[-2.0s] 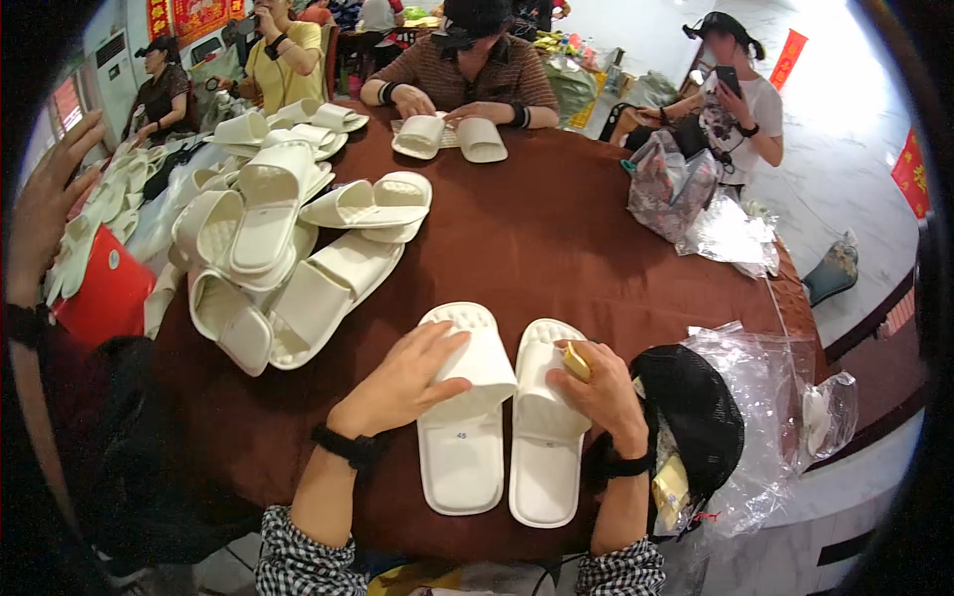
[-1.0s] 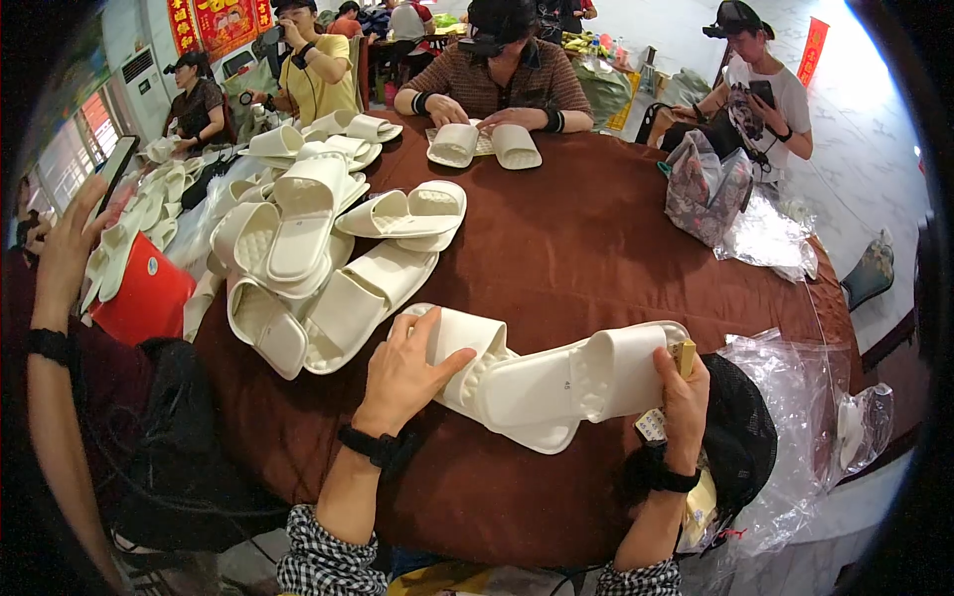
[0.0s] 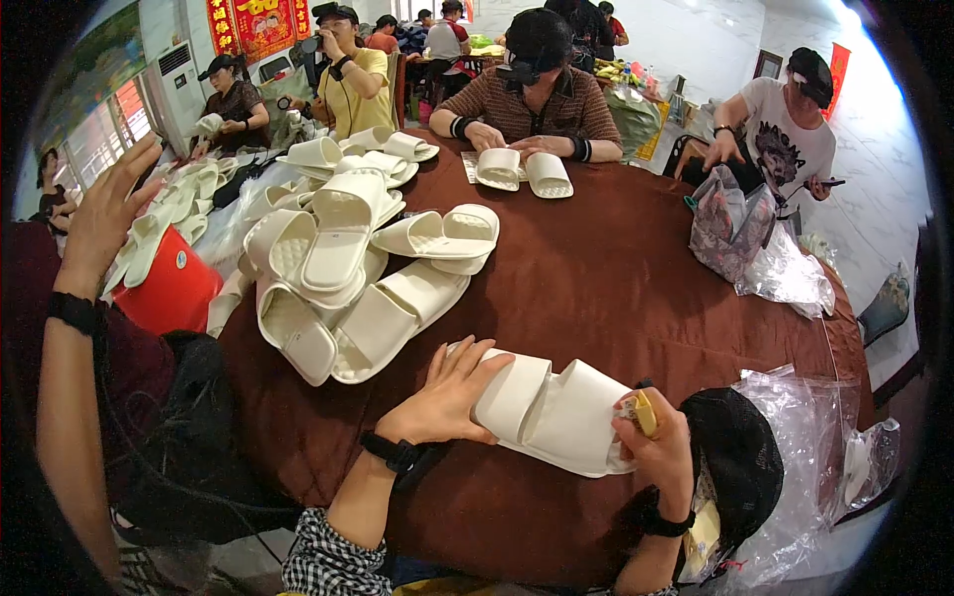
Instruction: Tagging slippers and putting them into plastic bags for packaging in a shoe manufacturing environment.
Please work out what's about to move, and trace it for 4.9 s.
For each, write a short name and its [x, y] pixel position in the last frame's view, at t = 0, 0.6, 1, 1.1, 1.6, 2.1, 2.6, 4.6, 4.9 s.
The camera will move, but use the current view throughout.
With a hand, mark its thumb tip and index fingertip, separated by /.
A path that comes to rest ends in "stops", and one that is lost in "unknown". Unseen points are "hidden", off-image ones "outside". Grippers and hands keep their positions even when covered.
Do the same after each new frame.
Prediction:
large white slipper, left foot: [519, 405] [518, 401] [532, 400] [528, 400] [524, 407] [460, 347] [470, 337] [458, 345] [458, 345]
large white slipper, right foot: [569, 416] [563, 406] [572, 401] [572, 399] [556, 389] [477, 308] [483, 300] stops
small yellow size sticker sheet: [644, 413] [606, 411] [612, 407] [604, 406] [589, 401] [570, 407] [573, 415] [554, 458] [575, 513]
left hand: [493, 444]/[510, 357] [490, 443]/[510, 354] [496, 446]/[520, 361] [485, 447]/[516, 365] [483, 452]/[516, 364] [450, 382]/[433, 306] [464, 385]/[462, 319] [545, 471]/[568, 436] [558, 509]/[572, 503]
right hand: [614, 422]/[620, 411] [587, 413]/[595, 400] [600, 407]/[607, 392] [596, 406]/[603, 388] [589, 405]/[597, 379] [572, 411]/[580, 388] [573, 418]/[572, 395] [544, 466]/[555, 433] [564, 537]/[618, 487]

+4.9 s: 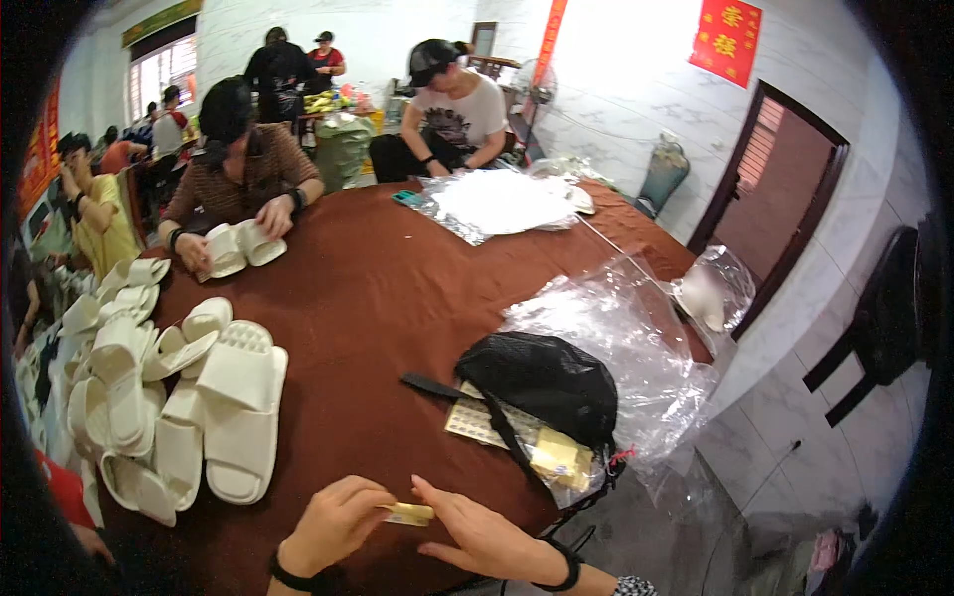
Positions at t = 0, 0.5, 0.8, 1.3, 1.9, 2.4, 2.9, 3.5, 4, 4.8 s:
small yellow size sticker sheet: [408, 514] [370, 503] [374, 499] [382, 500] [379, 499] [382, 497] [403, 505] [517, 447] [578, 406] [576, 413]
clear plastic bag: [714, 291] [714, 291] [708, 289] [714, 285] [561, 248] [512, 203] [595, 327] [627, 361] [626, 353] [622, 349]
white slipper with size 40 sticker: hidden hidden hidden hidden [536, 258] [446, 291] [474, 293] stops
small white slipper, right foot: hidden hidden hidden hidden [576, 284] [451, 276] [499, 325] stops
left hand: [393, 519]/[397, 508] [350, 496]/[365, 481] [364, 494]/[372, 482] [371, 494]/[381, 483] [367, 491]/[377, 480] [369, 491]/[380, 478] [396, 483]/[397, 482] [554, 402]/[564, 386] [574, 381]/[576, 379] [587, 371]/[589, 362]
right hand: [422, 536]/[417, 476] [730, 364]/[725, 359] [688, 353]/[689, 346] [682, 323]/[678, 316] [585, 216]/[567, 208] [672, 96]/[637, 103] [659, 348]/[663, 327] [629, 422]/[619, 385] [618, 412]/[614, 360] [629, 419]/[614, 377]

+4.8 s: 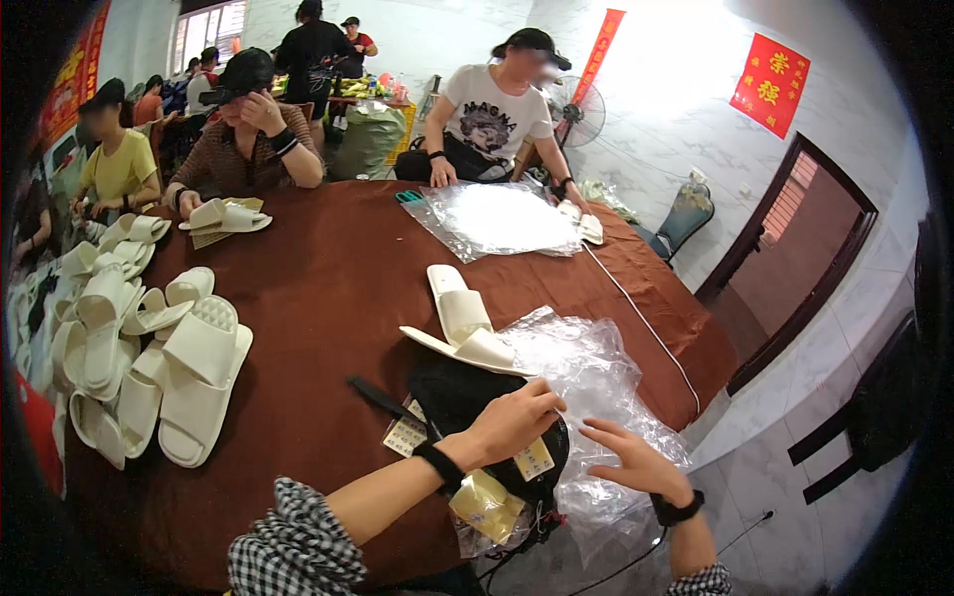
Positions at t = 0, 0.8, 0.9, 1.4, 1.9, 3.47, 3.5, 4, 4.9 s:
small yellow size sticker sheet: [532, 457] [229, 441] [238, 439] [230, 443] [261, 474] [282, 489] [282, 489] [277, 486] [275, 487]
clear plastic bag: [596, 402] [575, 403] stops
white slipper with size 40 sticker: [458, 305] [458, 305] [440, 325] [263, 418] [302, 410] [295, 460] [296, 459] [289, 457] [284, 456]
small white slipper, right foot: [470, 352] [444, 304] [398, 288] [341, 441] [355, 396] [345, 440] [343, 441] [338, 453] [338, 453]
left hand: [554, 417]/[559, 408] [229, 403]/[242, 402] [233, 405]/[246, 402] [212, 402]/[218, 384] [261, 433]/[262, 400] [285, 452]/[279, 406] stops
right hand: [587, 476]/[583, 429] [476, 334]/[475, 313] [444, 324]/[440, 306] [406, 436]/[385, 421] [416, 367]/[369, 341] [369, 525]/[352, 486] [369, 528]/[351, 489] [367, 519]/[358, 498] [370, 472]/[373, 466]

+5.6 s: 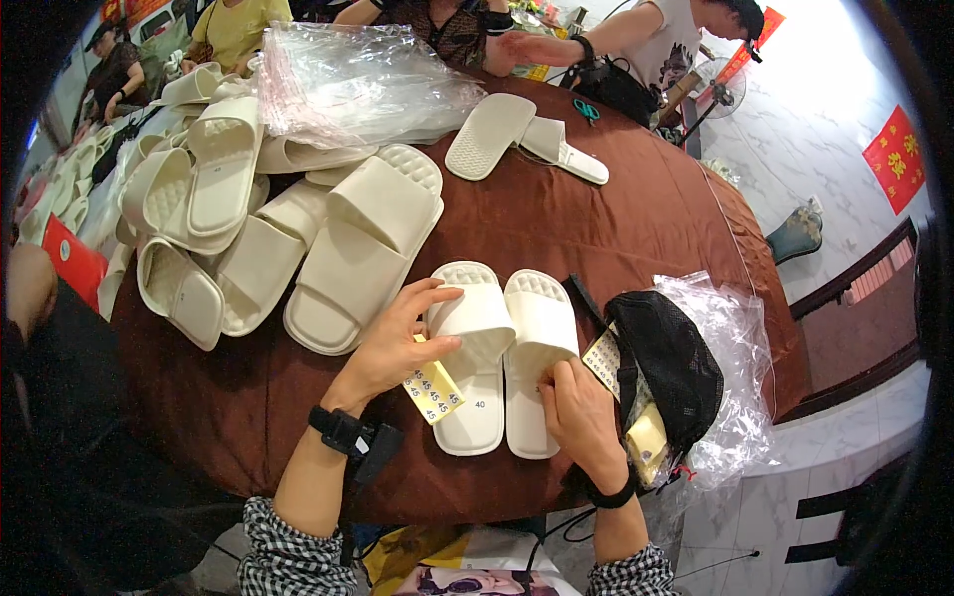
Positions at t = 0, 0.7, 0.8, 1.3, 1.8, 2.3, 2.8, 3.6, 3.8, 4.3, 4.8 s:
small yellow size sticker sheet: [432, 390] [426, 391] [422, 390] [416, 389] [414, 391] [420, 390] [433, 383] [452, 381] [481, 375] [474, 369] [472, 375]
left hand: [455, 343]/[459, 294] [450, 345]/[454, 294] [445, 346]/[452, 293] [441, 346]/[448, 292] [435, 346]/[447, 292] [444, 343]/[449, 292] [444, 325]/[450, 286] [456, 319]/[465, 322] [475, 341]/[484, 336] [478, 362]/[474, 355] [477, 363]/[471, 358]
right hand: [545, 388]/[553, 384] [543, 393]/[552, 387] [542, 391]/[550, 385] [631, 451]/[639, 445] [646, 457]/[653, 452] [631, 449]/[642, 443] [612, 439]/[615, 432] [474, 400]/[479, 371] [517, 377]/[520, 354] [503, 368]/[504, 344] [506, 374]/[506, 359]

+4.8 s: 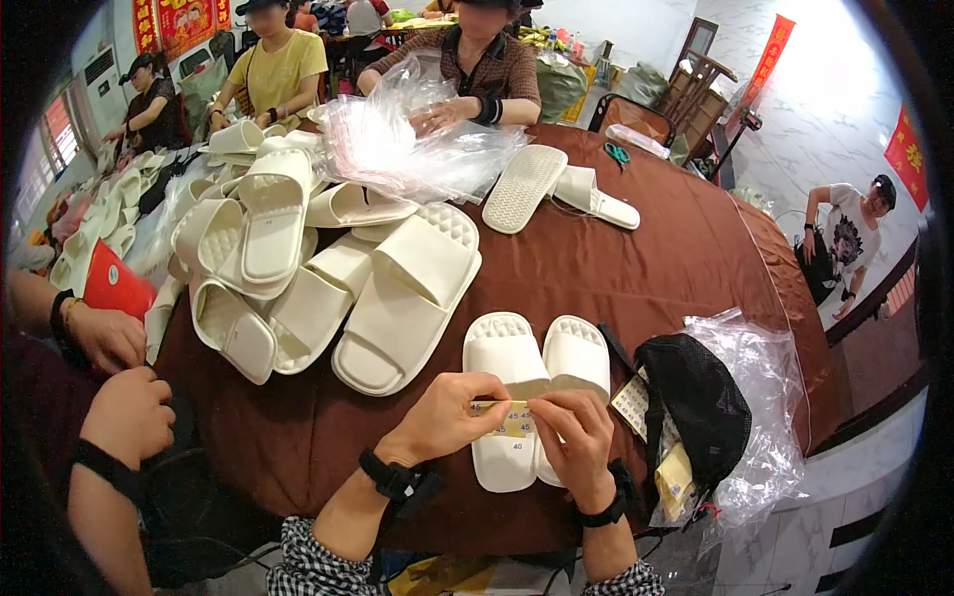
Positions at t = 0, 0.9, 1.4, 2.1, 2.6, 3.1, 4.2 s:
small yellow size sticker sheet: [504, 417] [496, 402] [489, 387] stops
left hand: [508, 407]/[503, 402] [499, 391]/[496, 393] [486, 371]/[486, 379] stops
right hand: [536, 417]/[535, 404] [561, 420]/[568, 411] [572, 421]/[582, 420] [565, 421]/[577, 417] [574, 441]/[574, 424] [577, 463]/[570, 431] [550, 464]/[570, 422]

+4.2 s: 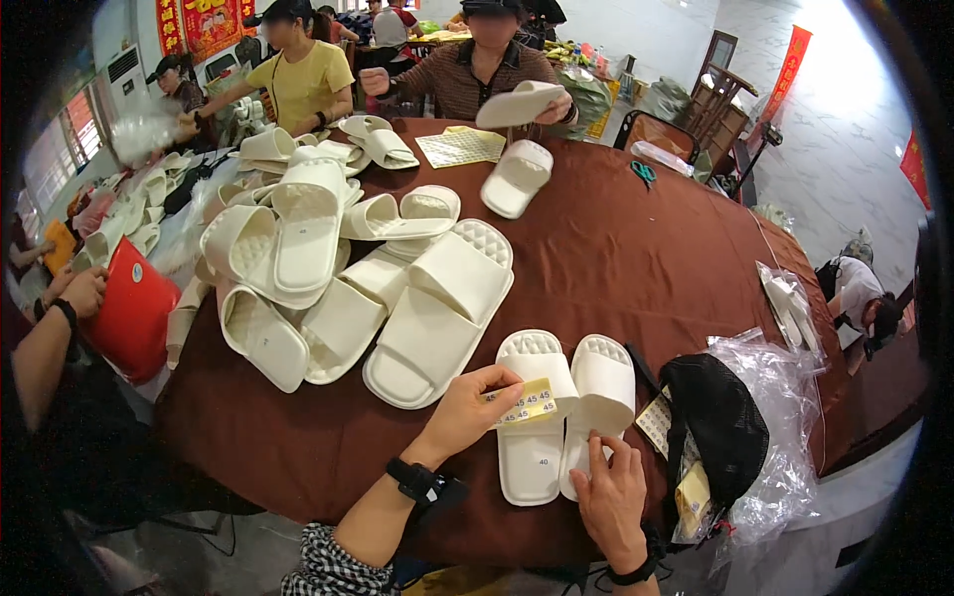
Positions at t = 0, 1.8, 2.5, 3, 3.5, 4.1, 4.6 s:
small yellow size sticker sheet: [522, 402] [533, 434] [548, 436] [609, 363] [603, 368] [594, 366] [583, 361]
left hand: [522, 390]/[520, 394] [534, 422]/[543, 401] [543, 446]/[563, 385] [535, 456]/[543, 367] [529, 462]/[548, 376] [520, 464]/[541, 374] [509, 443]/[534, 370]
right hand: [573, 479]/[595, 439] [577, 486]/[597, 443] [561, 446]/[556, 418] [620, 378]/[616, 345] [604, 386]/[607, 352] [594, 381]/[604, 353] [583, 378]/[595, 350]

